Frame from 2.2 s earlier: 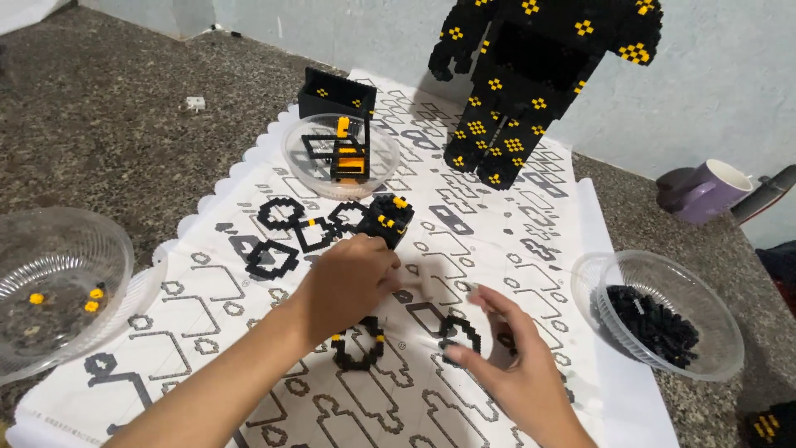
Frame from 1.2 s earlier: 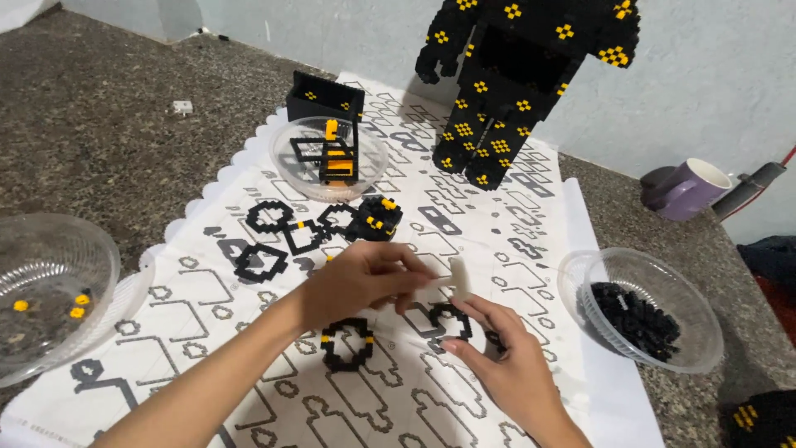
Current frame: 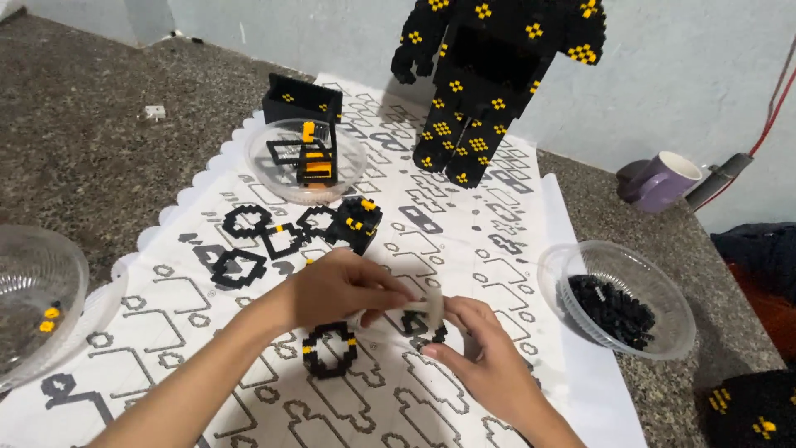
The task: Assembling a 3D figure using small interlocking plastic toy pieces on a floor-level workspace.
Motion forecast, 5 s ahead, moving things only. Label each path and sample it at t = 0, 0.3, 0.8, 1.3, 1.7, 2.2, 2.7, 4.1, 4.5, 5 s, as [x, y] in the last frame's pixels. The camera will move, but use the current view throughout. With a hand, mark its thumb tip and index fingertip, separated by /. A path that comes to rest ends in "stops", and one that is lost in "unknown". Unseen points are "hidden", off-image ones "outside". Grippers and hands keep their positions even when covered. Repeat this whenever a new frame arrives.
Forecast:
small white plastic hammer: [420, 306] [414, 317] [397, 307] [420, 295] [414, 296] [404, 280] [384, 244] [383, 286] stops
small stack of black bricks: hidden hidden hidden hidden hidden hidden hidden [337, 257] [347, 248] [366, 248]
left hand: [404, 300]/[415, 308] [402, 313]/[405, 322] [386, 303]/[391, 311] [410, 291]/[385, 323] [408, 285]/[361, 316] [393, 277]/[388, 296] [367, 255]/[376, 249] [338, 268]/[337, 255] [353, 261]/[351, 242] [371, 263]/[376, 244]
right hand: [425, 348]/[431, 300] [424, 348]/[431, 301] [440, 338]/[431, 298] [438, 335]/[426, 304] [441, 335]/[433, 299] [436, 336]/[433, 293] [441, 327]/[438, 301] [441, 329]/[436, 301] [440, 328]/[433, 301] [428, 330]/[430, 301]

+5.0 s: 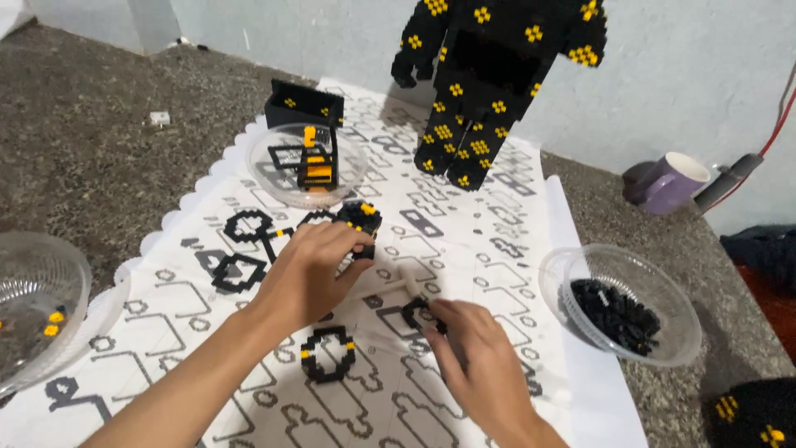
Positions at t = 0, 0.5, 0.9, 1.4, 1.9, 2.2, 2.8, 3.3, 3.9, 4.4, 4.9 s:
small stack of black bricks: [366, 251] [371, 258] [372, 257] [375, 259] [388, 272] [417, 308] [426, 320] [430, 318] [432, 316] [435, 321] [445, 320]
left hand: [370, 266]/[375, 248] [373, 275]/[378, 253] [374, 275]/[379, 251] [377, 274]/[380, 255] [387, 287]/[392, 269] [415, 320]/[422, 306] [422, 330]/[431, 312] [431, 332]/[439, 310] [429, 324]/[435, 313] [437, 329]/[441, 327] [417, 369]/[443, 376]
right hand: [428, 334]/[430, 305] [425, 335]/[428, 307] [425, 335]/[427, 306] [425, 334]/[428, 304] [426, 333]/[430, 304] [444, 330]/[435, 304] [437, 326]/[426, 309] [440, 329]/[429, 309] [439, 332]/[437, 311] [453, 322]/[431, 311] [432, 377]/[445, 378]

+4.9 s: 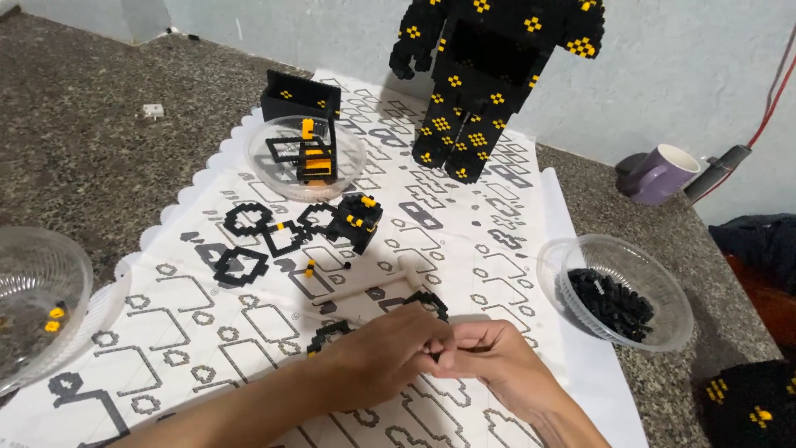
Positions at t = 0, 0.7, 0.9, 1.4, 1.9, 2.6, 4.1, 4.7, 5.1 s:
small stack of black bricks: [445, 308] [460, 307] [461, 305] [465, 315] [458, 316] [446, 304] [450, 321] [377, 248] [356, 250]
left hand: [419, 357]/[443, 363] [456, 319]/[465, 290] [457, 321]/[465, 291] [457, 330]/[449, 308] [457, 331]/[435, 318] [444, 315]/[445, 292] [443, 323]/[448, 315] [360, 257]/[386, 249] [395, 280]/[403, 273]
right hand: [433, 364]/[446, 364] [479, 309]/[460, 306] [476, 319]/[467, 293] [482, 319]/[469, 289] [474, 321]/[457, 294] [456, 313]/[450, 293] [446, 320]/[450, 336] [565, 280]/[558, 266] [600, 290]/[585, 277]

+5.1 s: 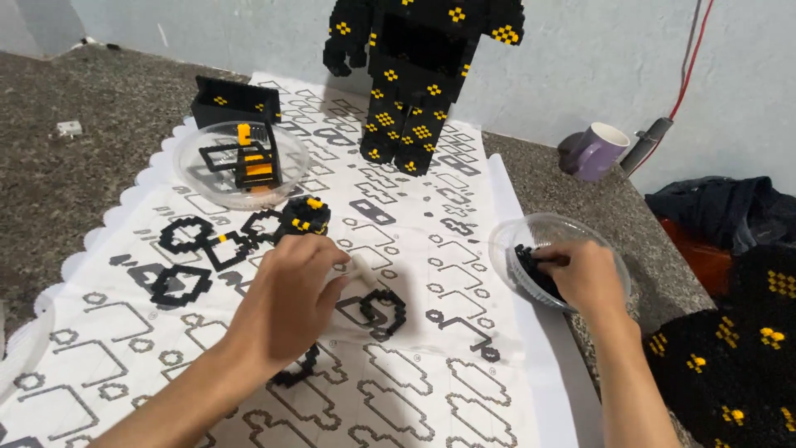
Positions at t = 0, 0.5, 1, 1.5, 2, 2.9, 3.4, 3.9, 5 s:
small black brick ring: [383, 312] [383, 312] [376, 311] [410, 306] [416, 302] [403, 313] [404, 307] [401, 294] [413, 295]
small stack of black bricks: [303, 253] [275, 258] stops
tiny black brick: hidden [393, 296] [360, 285] [359, 280] [384, 293] [389, 299] [391, 290] [387, 278] [392, 287]
left hand: [345, 280]/[353, 272] [392, 329]/[404, 276] [356, 293]/[367, 286] [365, 286]/[379, 277] [384, 300]/[390, 290] [387, 308]/[393, 292] [386, 297]/[393, 280] [381, 289]/[387, 273] [388, 299]/[391, 279]
right hand: [548, 266]/[534, 256] [401, 304]/[409, 257] [373, 336]/[368, 295] [381, 326]/[400, 273] [424, 289]/[425, 263] [398, 304]/[397, 281] [403, 294]/[391, 282] [423, 286]/[395, 288] [419, 285]/[406, 289]

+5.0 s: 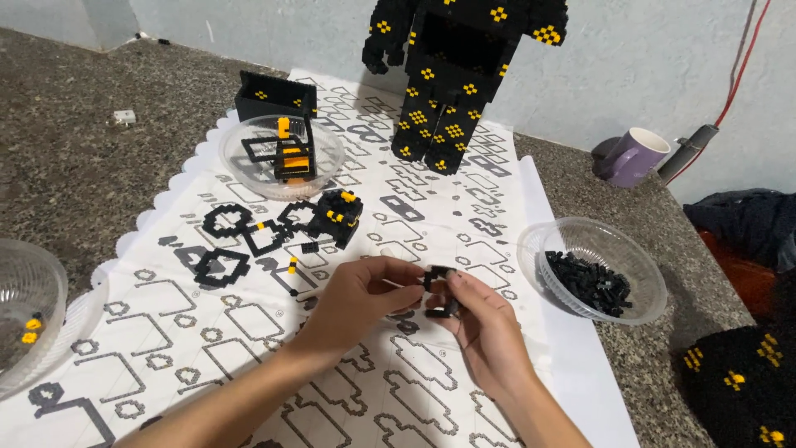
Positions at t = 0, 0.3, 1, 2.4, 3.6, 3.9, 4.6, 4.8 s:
small white plastic hammer: hidden hidden [307, 296] [307, 296] [402, 270] [379, 269] [391, 280] [389, 275]
small black brick ring: [442, 291] [445, 289] [446, 289] [448, 290] [439, 293] [419, 306] [422, 300] [420, 300]
left hand: [420, 292]/[423, 274] [424, 295]/[429, 273] [420, 287]/[428, 273] [421, 287]/[428, 274] [397, 272]/[392, 269] [343, 279]/[358, 279] [375, 285]/[379, 294] [374, 278]/[374, 291]
right hand: [450, 281]/[437, 284] [452, 275]/[434, 266] [439, 285]/[437, 276] [441, 284]/[439, 276] [437, 292]/[441, 263] [419, 308]/[436, 264] [424, 319]/[428, 277] [425, 319]/[428, 279]

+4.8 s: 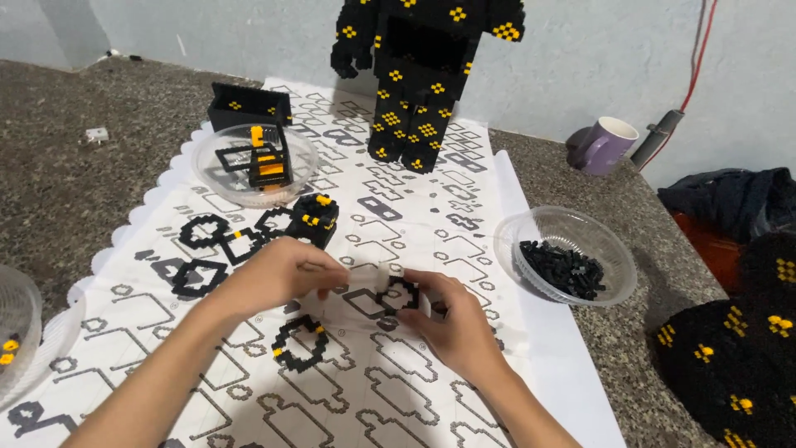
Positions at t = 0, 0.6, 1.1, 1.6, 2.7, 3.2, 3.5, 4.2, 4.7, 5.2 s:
small white plastic hammer: [368, 275] [374, 257] [371, 287] [378, 274] [370, 289] [377, 275] [374, 282] [363, 259] [290, 290] hidden
small black brick ring: [398, 296] [399, 296] [400, 297] [398, 302] [398, 304] [397, 307] [397, 305] [396, 305] [390, 302] [392, 270]
left hand: [349, 277]/[351, 290] [352, 264]/[360, 271] [353, 289]/[356, 300] [354, 276]/[340, 301] [337, 282]/[356, 284] [345, 280]/[360, 288] [339, 283]/[355, 291] [336, 262]/[347, 258] [379, 295]/[390, 275] [374, 274]/[376, 262]
right hand: [403, 314]/[404, 276] [403, 314]/[406, 274] [403, 313]/[403, 273] [409, 318]/[404, 278] [409, 323]/[402, 280] [413, 323]/[400, 283] [410, 323]/[400, 284] [398, 325]/[404, 273] [406, 319]/[398, 272] [420, 286]/[411, 269]

